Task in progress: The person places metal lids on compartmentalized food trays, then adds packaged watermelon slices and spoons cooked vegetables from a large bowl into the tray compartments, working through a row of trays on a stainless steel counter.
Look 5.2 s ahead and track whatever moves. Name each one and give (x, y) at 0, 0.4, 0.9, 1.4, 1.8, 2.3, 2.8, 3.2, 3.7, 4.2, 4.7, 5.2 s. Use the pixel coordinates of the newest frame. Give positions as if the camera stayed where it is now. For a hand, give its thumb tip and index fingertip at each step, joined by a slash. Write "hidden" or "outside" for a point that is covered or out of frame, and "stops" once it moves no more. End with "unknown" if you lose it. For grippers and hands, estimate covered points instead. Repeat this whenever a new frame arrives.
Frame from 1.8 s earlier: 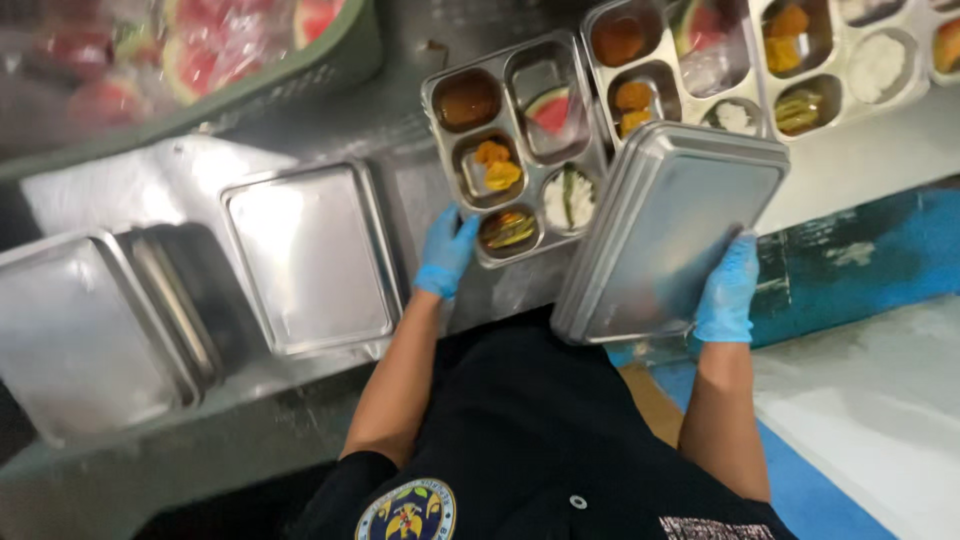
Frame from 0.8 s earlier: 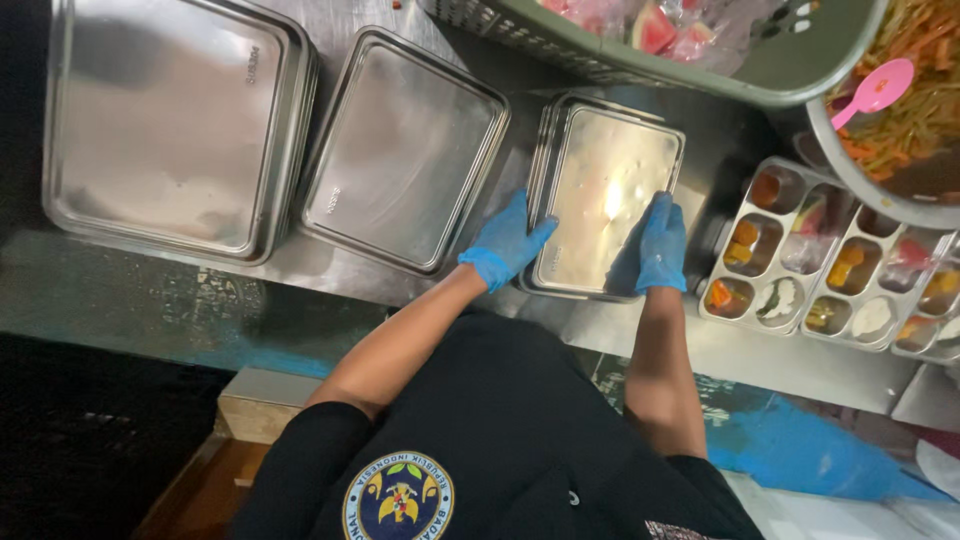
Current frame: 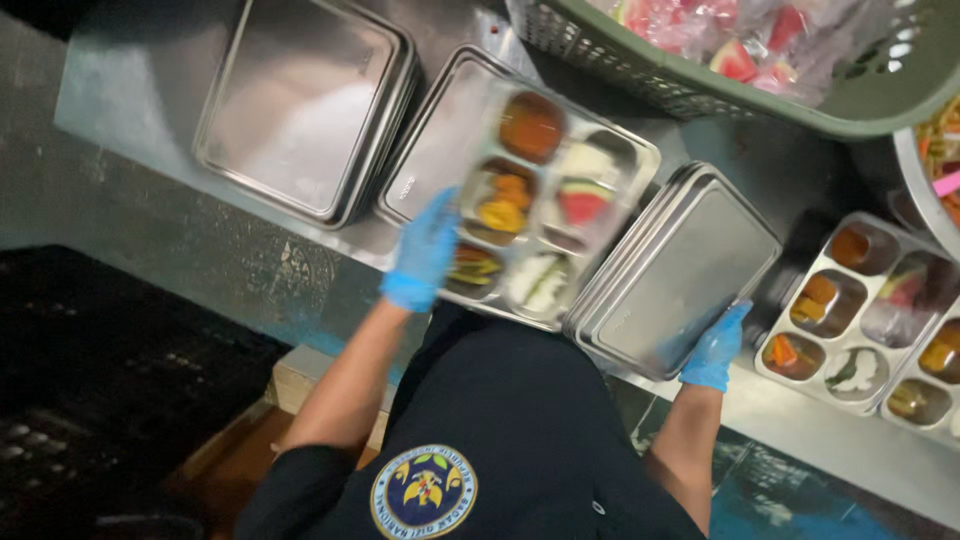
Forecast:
stack of steel lids: (678, 273) (669, 257) (669, 260) (669, 260) (669, 260) (677, 266) (649, 241) (676, 262) (778, 341) (728, 252) (641, 246) (874, 450)
filled compartment tray: (543, 202) (310, 152) (135, 108) (91, 103) (119, 89) (253, 53) (433, 161) (433, 161) (433, 161) (433, 161) (433, 161) hidden
lidded steel tray: (438, 135) (438, 135) (501, 169) (350, 112) (293, 73) hidden hidden hidden hidden hidden hidden hidden
filled compartment tray: (852, 312) (852, 312) (852, 312) (852, 312) (852, 312) (852, 312) (852, 312) (852, 312) (758, 257) (734, 271) (667, 272) (689, 264)
filled compartment tray: (930, 375) (930, 375) (930, 375) (930, 375) (930, 375) (930, 375) (930, 375) (930, 375) (930, 375) (930, 375) (930, 375) outside
left hand: (453, 212)/(451, 190) (219, 191)/(219, 168) (55, 171)/(67, 147) (6, 175)/(17, 144) outside/(15, 118) (115, 54)/(129, 56) (548, 229)/(546, 188) (602, 230)/(609, 227) (684, 291)/(682, 286) (684, 259)/(661, 214) (613, 251)/(592, 219) (844, 361)/(834, 337)
right hand: (754, 295)/(721, 288) (743, 278)/(743, 279) (522, 202)/(542, 190) (399, 157)/(411, 151) (355, 167)/(377, 159) (586, 296)/(587, 284) (670, 283)/(677, 300) (709, 319)/(713, 316) (813, 393)/(816, 381) (792, 275)/(776, 277) (676, 277)/(674, 268) (918, 501)/(899, 482)

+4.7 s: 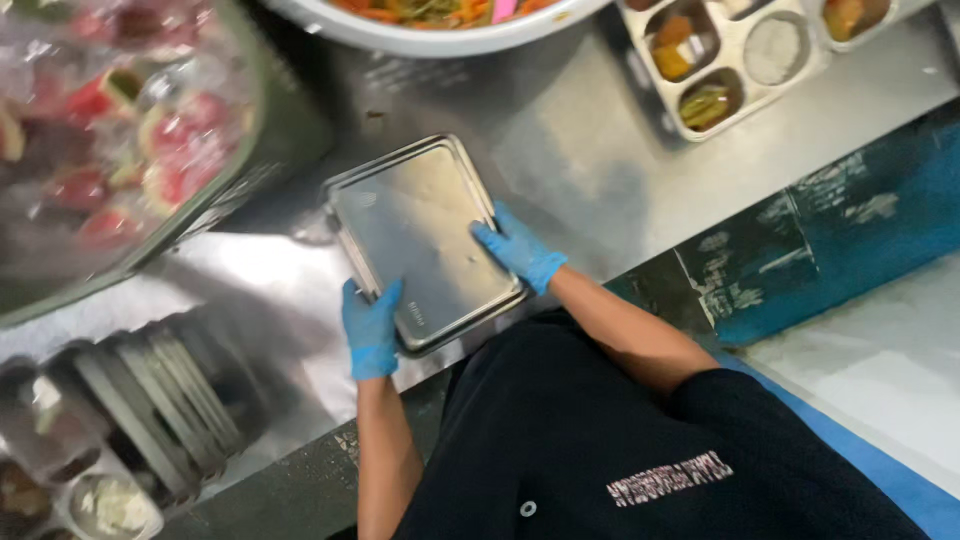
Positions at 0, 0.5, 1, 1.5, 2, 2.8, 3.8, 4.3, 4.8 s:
stack of steel lids: (426, 245) (771, 146) (614, 149) (576, 113) (621, 111) (653, 143) (409, 248) (389, 249) (389, 249)
filled compartment tray: (720, 52) (696, 8) (618, 154) (575, 128) (517, 125) (422, 238) (140, 394) stops
steel tray lid: hidden hidden hidden hidden (507, 118) (423, 230) (131, 393) stops
left hand: (398, 280)/(372, 273) (654, 130)/(633, 120) (598, 208)/(554, 199) (538, 159)/(489, 154) (547, 166)/(516, 159) (402, 288)/(323, 290) (134, 291)/(85, 278) unknown
right hand: (477, 228)/(487, 214) (841, 145)/(822, 143) (675, 114)/(679, 103) (623, 71)/(633, 99) (690, 80)/(674, 78) (721, 97)/(709, 121) (448, 222)/(462, 196) (540, 213)/(549, 189) (140, 85)/(115, 57)

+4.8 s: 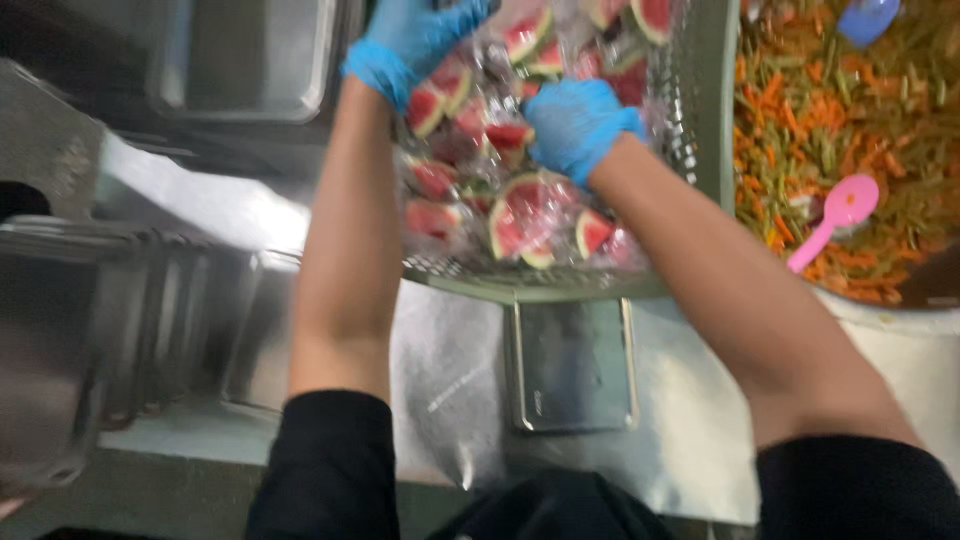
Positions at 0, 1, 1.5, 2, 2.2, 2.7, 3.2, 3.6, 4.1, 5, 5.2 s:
stack of steel lids: (573, 363) (573, 363) (573, 363) (573, 363) (573, 363) (573, 363) (573, 363) (538, 344) (555, 329) (718, 396) (619, 377)
filled compartment tray: outside outside outside outside outside outside (836, 379) (706, 367) (706, 367) (622, 364) (592, 372)
wrapped watermelon slice: (518, 127) (659, 69) (628, 111) (659, 182) (594, 367) (778, 400) (811, 333) (719, 328) (719, 328) hidden hidden
left hand: (486, 1)/outside (618, 108)/(649, 66) (642, 51)/(675, 10) (667, 260)/(698, 169) (698, 449)/(722, 388) (861, 434)/(839, 410) (780, 391)/(762, 375) (513, 388)/(469, 391) (516, 386)/(507, 379) (582, 399)/(568, 391) (546, 412)/(519, 404)
right hand: (539, 153)/(538, 126) (692, 87)/(690, 45) (665, 83)/(657, 12) (836, 172)/(849, 137) (829, 367)/(830, 348) (899, 472)/(913, 430) (906, 347)/(918, 348) (928, 439)/(919, 424) (600, 466)/(595, 419) (781, 417)/(790, 400) (668, 381)/(679, 357)

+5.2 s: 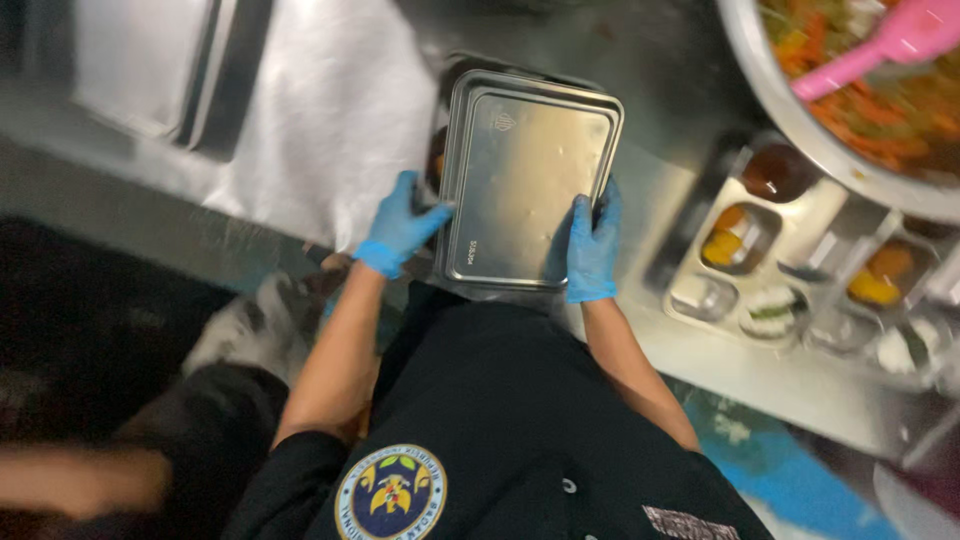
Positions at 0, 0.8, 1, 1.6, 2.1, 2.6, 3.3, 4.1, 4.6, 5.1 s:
stack of steel lids: (531, 180) (314, 86) outside outside outside outside hidden hidden hidden hidden
filled compartment tray: (510, 172) (333, 103) (158, 11) outside outside outside hidden hidden hidden hidden
wrapped watermelon slice: hidden hidden hidden hidden outside outside (665, 154) (850, 256) outside (934, 239)
wrapped watermelon slice: hidden hidden hidden hidden hidden hidden outside (755, 250) (808, 229) (808, 229)
left hand: (443, 200)/(421, 188) (238, 103)/(217, 84) (83, 24)/outside (150, 52)/outside (105, 50)/outside outside outside (798, 303)/(864, 281) (774, 272)/(851, 259) outside
right hand: (586, 199)/(611, 179) (388, 119)/(401, 104) (254, 65)/(280, 56) (137, 159)/(122, 107) outside outside (644, 170)/(677, 136) (819, 308)/(838, 248) (922, 262)/outside (919, 252)/(951, 254)

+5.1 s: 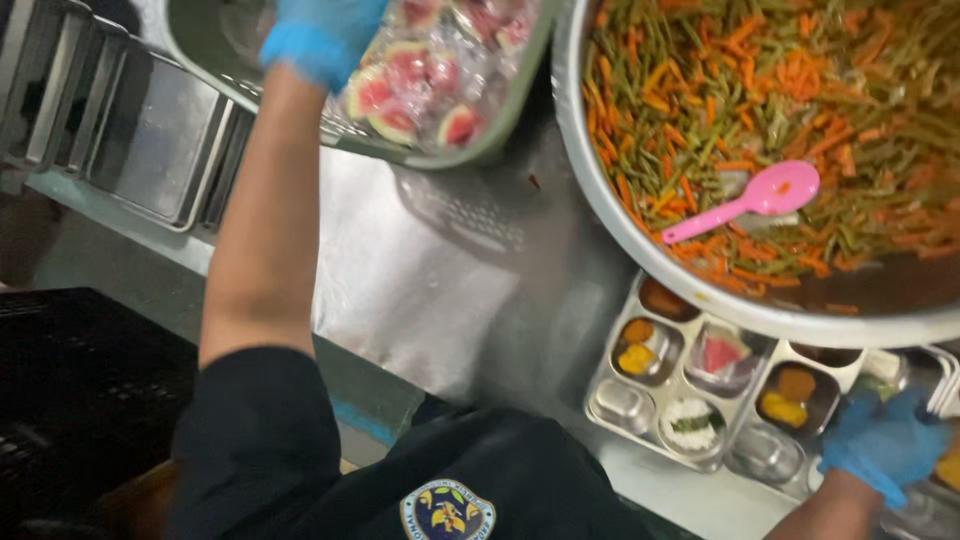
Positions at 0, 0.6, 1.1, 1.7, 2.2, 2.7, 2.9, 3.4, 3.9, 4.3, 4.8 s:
filled compartment tray: (682, 368) (682, 368) (682, 368) (682, 368) (661, 373) (512, 300) (466, 270) stops
filled compartment tray: (818, 420) (818, 420) (818, 420) (818, 420) (828, 413) (637, 355) (580, 316) stops
filled compartment tray: outside outside outside outside outside (778, 422) (706, 377) stops
wrapped watermelon slice: (885, 378) (619, 311) stops
wrapped watermelon slice: hidden outside (621, 277) outside (757, 366) stops
pink plastic spoon: (753, 199) (753, 199) (753, 199) (753, 199) (753, 199) (753, 199) (753, 199) (759, 236) (748, 214) (830, 226) (868, 240)
left hand: outside/(371, 5) outside (649, 288)/(653, 280) (606, 398)/(613, 394) (592, 373)/(592, 355) (442, 310)/(442, 289) (400, 286)/(402, 268) (367, 331)/(373, 316) (380, 343)/(381, 333) (388, 332)/(387, 317) (405, 325)/(402, 308)
right hand: (872, 390)/(908, 396) (817, 422)/(921, 458) (624, 319)/(699, 285) outside (928, 532)/outside (686, 462)/(713, 467) (675, 470)/(675, 475) (759, 239)/(781, 258) (806, 245)/(800, 231) (861, 252)/(874, 238) (916, 276)/(944, 259)

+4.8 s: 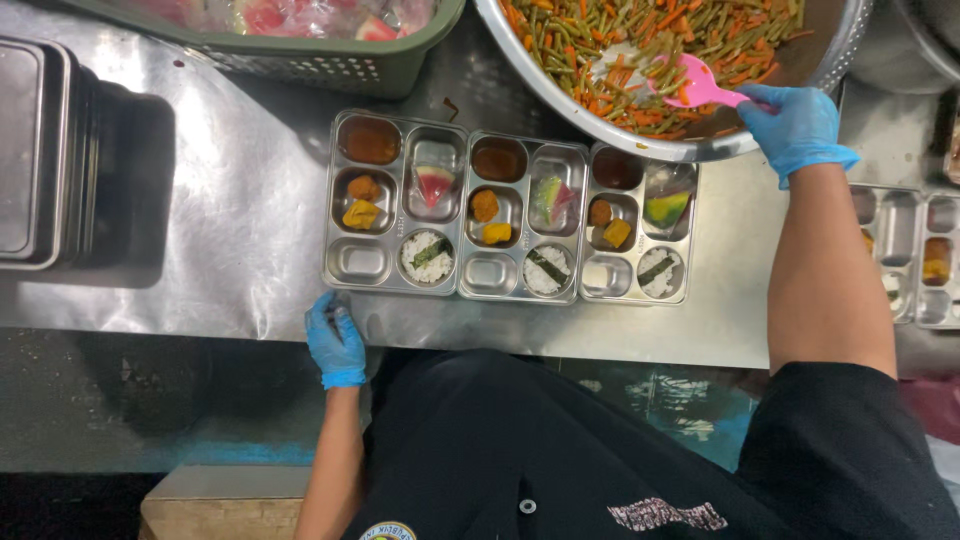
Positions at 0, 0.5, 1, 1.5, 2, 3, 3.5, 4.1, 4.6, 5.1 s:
pink plastic spoon: (705, 87) (601, 135) (374, 250) (422, 218) (617, 95) (625, 63) (636, 101) (531, 267) (593, 164) (649, 72)
left hand: (341, 307)/(330, 293) (341, 303)/(328, 285) (345, 288)/(338, 256) (367, 320)/(361, 294) (366, 331)/(353, 319) (376, 343)/(370, 330) (389, 318)/(383, 304) (473, 328)/(473, 301) (438, 332)/(433, 317) (430, 330)/(427, 315)
right hand: (739, 106)/(750, 89) (661, 158)/(657, 135) (425, 256)/(412, 240) (485, 253)/(474, 224) (644, 114)/(639, 104) (647, 73)/(644, 59) (693, 121)/(687, 99) (582, 279)/(561, 261) unknown

